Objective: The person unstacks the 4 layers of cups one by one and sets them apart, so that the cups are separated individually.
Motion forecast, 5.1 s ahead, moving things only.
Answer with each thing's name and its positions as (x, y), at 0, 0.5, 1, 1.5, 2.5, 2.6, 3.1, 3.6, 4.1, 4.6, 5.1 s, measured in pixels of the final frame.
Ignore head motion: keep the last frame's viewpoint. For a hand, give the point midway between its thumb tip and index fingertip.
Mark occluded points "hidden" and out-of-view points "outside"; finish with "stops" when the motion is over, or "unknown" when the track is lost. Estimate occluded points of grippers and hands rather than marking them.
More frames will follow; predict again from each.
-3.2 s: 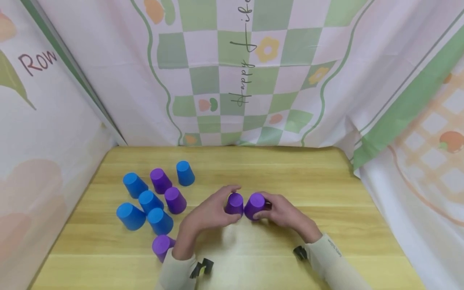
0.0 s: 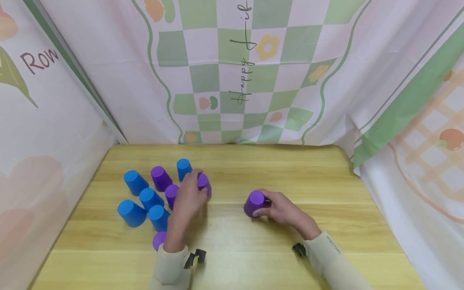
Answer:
purple plastic cup: (204, 186) (198, 179) (196, 179) stops
left hand: (213, 179) (208, 173) (206, 172) (205, 173) (205, 172) (206, 171) (239, 174) (266, 194) (268, 196) (270, 199) (265, 198)
right hand: (261, 208) (261, 207) (261, 208) (261, 208) (261, 208) (261, 208) (261, 208) (261, 209) (267, 203) (291, 205) (287, 209)

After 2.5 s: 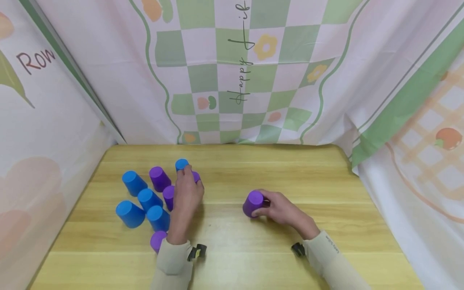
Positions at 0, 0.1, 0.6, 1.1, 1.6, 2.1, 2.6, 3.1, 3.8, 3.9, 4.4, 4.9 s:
purple plastic cup: (253, 203) (253, 203) (253, 203) (253, 203) (254, 204) (255, 204) (250, 203) (242, 200) (213, 202) (209, 203) (196, 205) (193, 207)
left hand: (204, 172) (205, 171) (238, 174) (265, 193) (267, 195) (269, 199) (264, 197) (254, 193) (225, 194) (221, 195) (205, 198) (203, 199)
right hand: (260, 208) (260, 208) (260, 208) (260, 209) (266, 203) (290, 205) (286, 208) (283, 211) (285, 215) stops

